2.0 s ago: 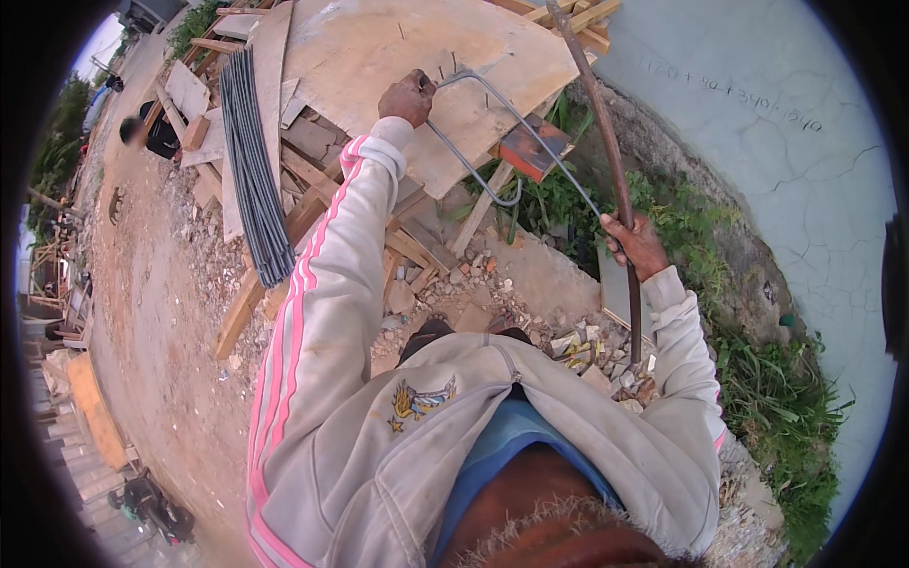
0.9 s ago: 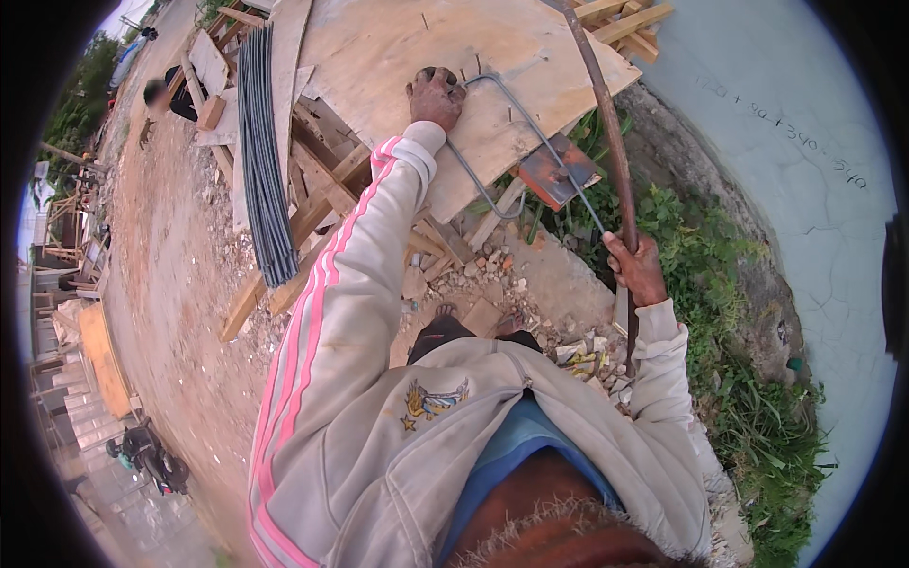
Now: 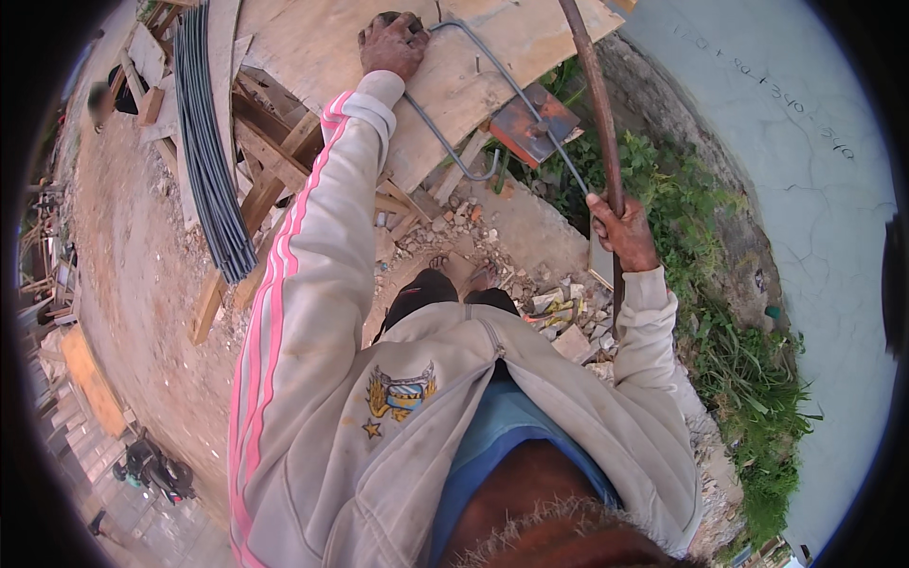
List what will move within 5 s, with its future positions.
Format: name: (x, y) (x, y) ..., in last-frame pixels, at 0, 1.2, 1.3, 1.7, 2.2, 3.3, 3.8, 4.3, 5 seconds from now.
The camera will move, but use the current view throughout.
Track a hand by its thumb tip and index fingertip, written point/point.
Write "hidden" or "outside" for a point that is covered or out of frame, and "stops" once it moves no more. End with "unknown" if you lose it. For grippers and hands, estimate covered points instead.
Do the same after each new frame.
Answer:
rusty rebar bending lever: (609, 149) (608, 138) (622, 132) (643, 198) (638, 170) (644, 163) (632, 197) (619, 264) (621, 301)
bent rectangular rebar stirrup: (486, 99) (475, 108) (471, 110) (469, 104) (467, 110) (466, 104) (472, 95) (488, 90) (480, 102)
left hand: (424, 34)/(418, 24) (416, 36)/(410, 32) (417, 34)/(411, 32) (420, 32)/(412, 30) (419, 33)/(411, 30) (418, 28)/(411, 27) (419, 25)/(413, 23) (435, 23)/(426, 12) (523, 204)/(498, 142)
right hand: (590, 197)/(596, 206) (601, 196)/(604, 208) (626, 210)/(633, 214) (668, 255)/(674, 256) (691, 209)/(697, 208) (692, 189)/(696, 184) (676, 264)/(680, 256) (620, 338)/(632, 340) (614, 333)/(628, 342)

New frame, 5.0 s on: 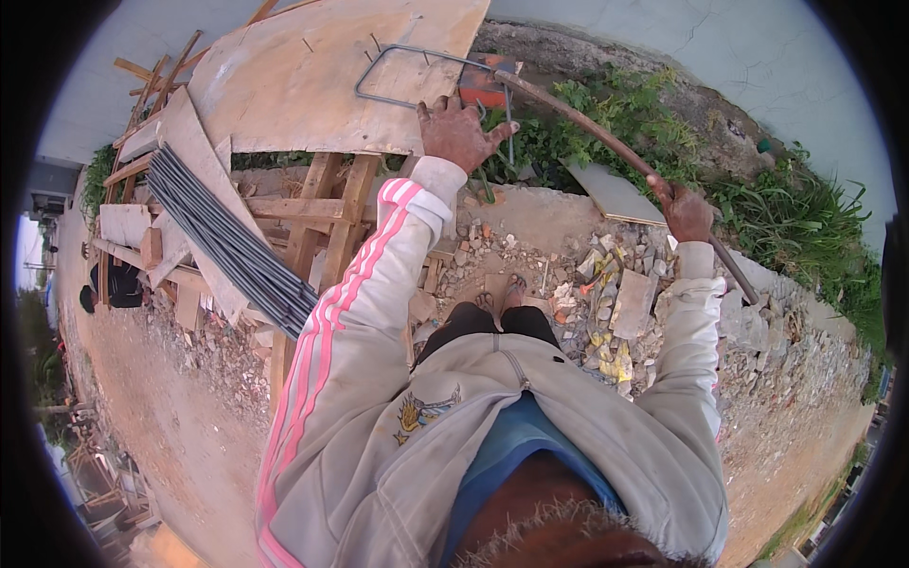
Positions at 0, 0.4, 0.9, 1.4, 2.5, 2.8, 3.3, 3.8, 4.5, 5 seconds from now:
rusty rebar bending lever: (635, 162) (629, 175) (629, 182) (631, 180) (621, 202) (620, 207) (600, 206) (612, 199) (460, 84) (522, 95)
bent rectangular rebar stirrup: (438, 82) (429, 82) (432, 82) (430, 83) (433, 79) (431, 78) (426, 71) (430, 79) (414, 83) (426, 65)
left hand: (514, 129)/(467, 107) (501, 135)/(469, 121) (501, 133)/(477, 126) (505, 133)/(479, 125) (495, 125)/(486, 112) (495, 121)/(490, 107) (485, 110)/(485, 96) (497, 125)/(492, 112) (366, 75)/(357, 71) (352, 66)/(349, 66)
right hand: (649, 181)/(667, 194) (635, 190)/(654, 206) (636, 196)/(656, 214) (640, 196)/(658, 214) (620, 210)/(641, 235) (614, 212)/(639, 236) (596, 218)/(622, 239) (612, 221)/(638, 242) (464, 140)/(470, 159) (501, 135)/(504, 145)

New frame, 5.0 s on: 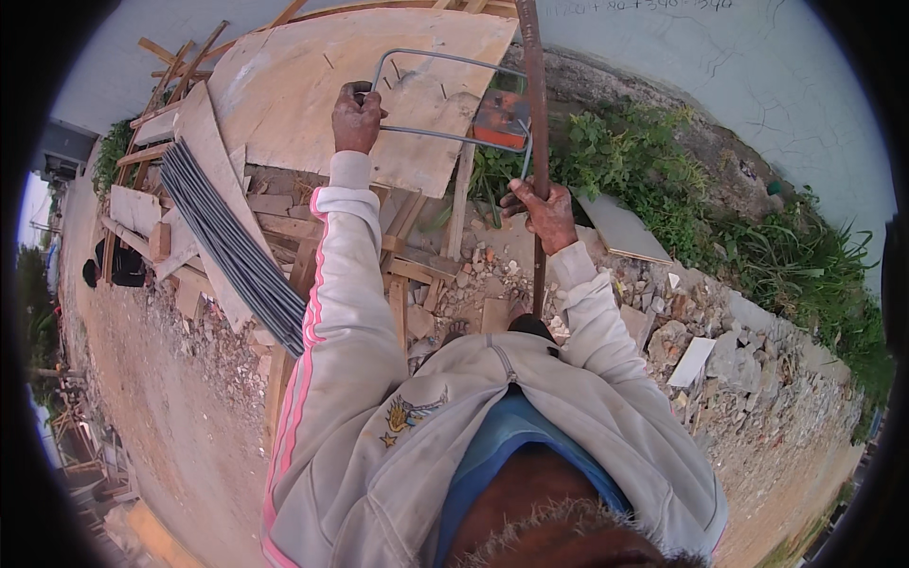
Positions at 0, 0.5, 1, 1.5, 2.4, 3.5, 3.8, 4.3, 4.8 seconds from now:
rusty rebar bending lever: (540, 142) (546, 94) (537, 90) (538, 93) (574, 160) (608, 114) stops
bent rectangular rebar stirrup: (449, 99) (453, 142) (461, 161) (461, 157) (457, 162) stops
left hand: (376, 91)/(373, 89) (396, 187)/(399, 186) (409, 217)/(418, 218) (389, 211)/(404, 214) (392, 200)/(416, 207) (377, 210)/(391, 209) stops
right hand: (514, 181)/(516, 189) (541, 124)/(549, 134) (537, 122)/(546, 131) (534, 124)/(543, 133) (610, 202)/(629, 203) (648, 111)/(649, 105) (641, 103)/(643, 98) stops

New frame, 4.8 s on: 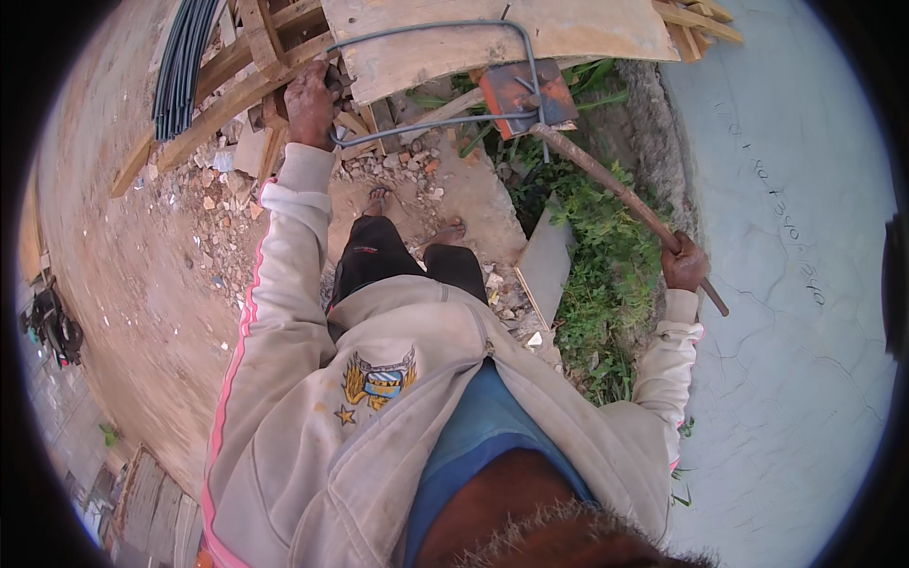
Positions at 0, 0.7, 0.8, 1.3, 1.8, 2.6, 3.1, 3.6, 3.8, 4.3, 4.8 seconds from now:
rusty rebar bending lever: (633, 202) (594, 278) (587, 287) (571, 281) (531, 303) (448, 299) (428, 286) (387, 320) (336, 298) (243, 212) (222, 253)
bent rectangular rebar stirrup: (438, 77) (429, 80) (425, 79) (414, 77) (410, 74) (424, 74) (423, 75) (421, 69) (422, 68) (424, 69) (454, 64)
left hand: (322, 57)/(337, 70) (334, 52)/(348, 70) (336, 52)/(351, 74) (359, 57)/(371, 83) (340, 55)/(361, 83) (362, 58)/(377, 87) (351, 55)/(370, 82) (351, 48)/(372, 78) (363, 53)/(381, 86) (374, 57)/(390, 90) (394, 32)/(414, 62)
right hand: (669, 232)/(674, 241) (581, 328)/(594, 334) (569, 336)/(583, 343) (533, 327)/(541, 342) (502, 330)/(509, 344) (407, 322)/(433, 326) (388, 314)/(414, 317) (302, 422)/(295, 414) (255, 377)/(249, 373) (190, 262)/(187, 254) (187, 275)/(197, 269)

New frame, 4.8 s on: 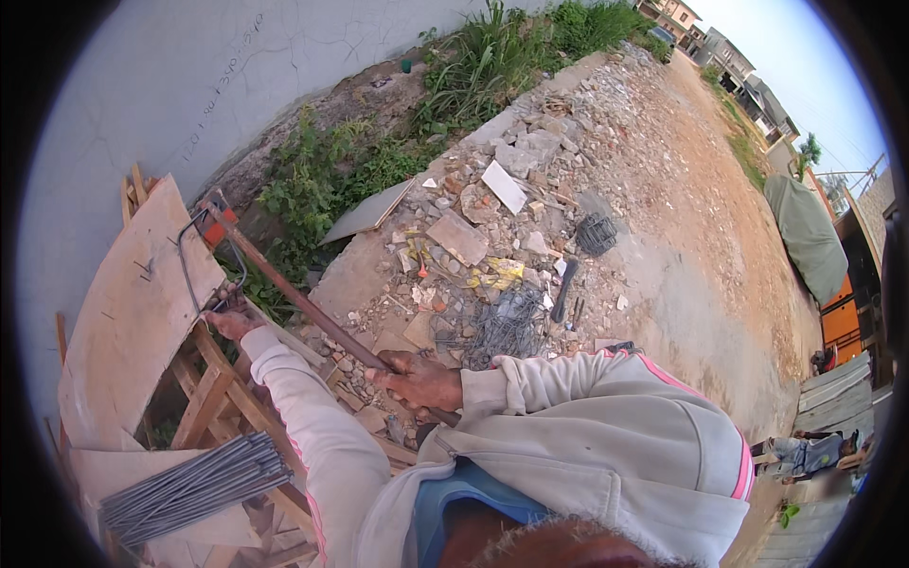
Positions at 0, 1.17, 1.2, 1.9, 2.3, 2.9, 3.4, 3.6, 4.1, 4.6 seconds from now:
rusty rebar bending lever: (324, 322) (466, 211) (469, 206) (473, 240) (479, 254) (478, 255) (549, 272) (549, 264) (473, 334) (414, 302)
bent rectangular rebar stirrup: (212, 263) (315, 228) (328, 230) (436, 297) (434, 333) (436, 325) (536, 299) (549, 302) hidden hidden
left hand: (202, 313)/(217, 291) (313, 303)/(309, 296) (325, 305)/(321, 299) (347, 261)/(347, 255) (351, 253)/(362, 276) (370, 244)/(371, 269) (351, 315)/(351, 323) (336, 328)/(339, 335) (248, 417)/(254, 421) (203, 467)/(205, 494)
right hand: (367, 369)/(380, 381) (474, 276)/(474, 280) (468, 264)/(464, 266) (440, 275)/(432, 276) (444, 313)/(441, 323) (451, 311)/(446, 317) (537, 285)/(538, 292) (548, 282)/(557, 283) (492, 358)/(497, 357) (446, 314)/(448, 313)

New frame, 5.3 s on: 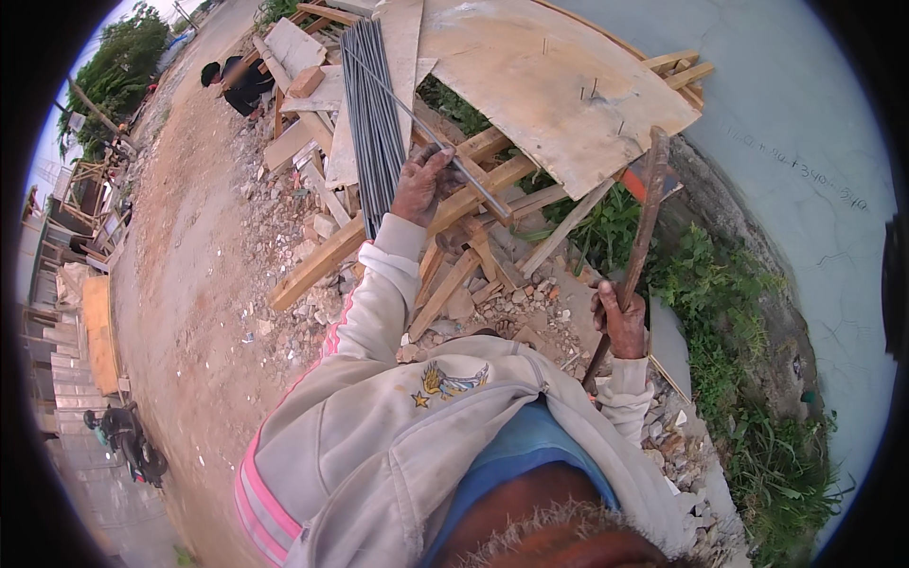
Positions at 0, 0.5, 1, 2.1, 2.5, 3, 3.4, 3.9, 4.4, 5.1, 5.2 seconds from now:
rusty rebar bending lever: (638, 258) (666, 236) (700, 194) (665, 176) (713, 205) (712, 241) (724, 227) (725, 234) (727, 234) (718, 247) (714, 245)
straight grey rebar rod: (426, 131) (581, 115) (632, 99) (601, 100) (594, 122) (595, 126) (595, 115) stops
left hand: (451, 152)/(456, 151) (612, 174)/(609, 171) (650, 127)/(630, 123) (609, 123)/(586, 113) (600, 120)/(583, 115) stops
right hand: (605, 287)/(596, 289) (637, 245)/(635, 259) (679, 197)/(679, 206) (656, 201)/(659, 213) (709, 224)/(712, 228) (720, 261)/(727, 267) (729, 238)/(732, 235) (727, 244)/(732, 242) (736, 244)/(739, 238) (775, 274)/(779, 271) (775, 272)/(779, 271)

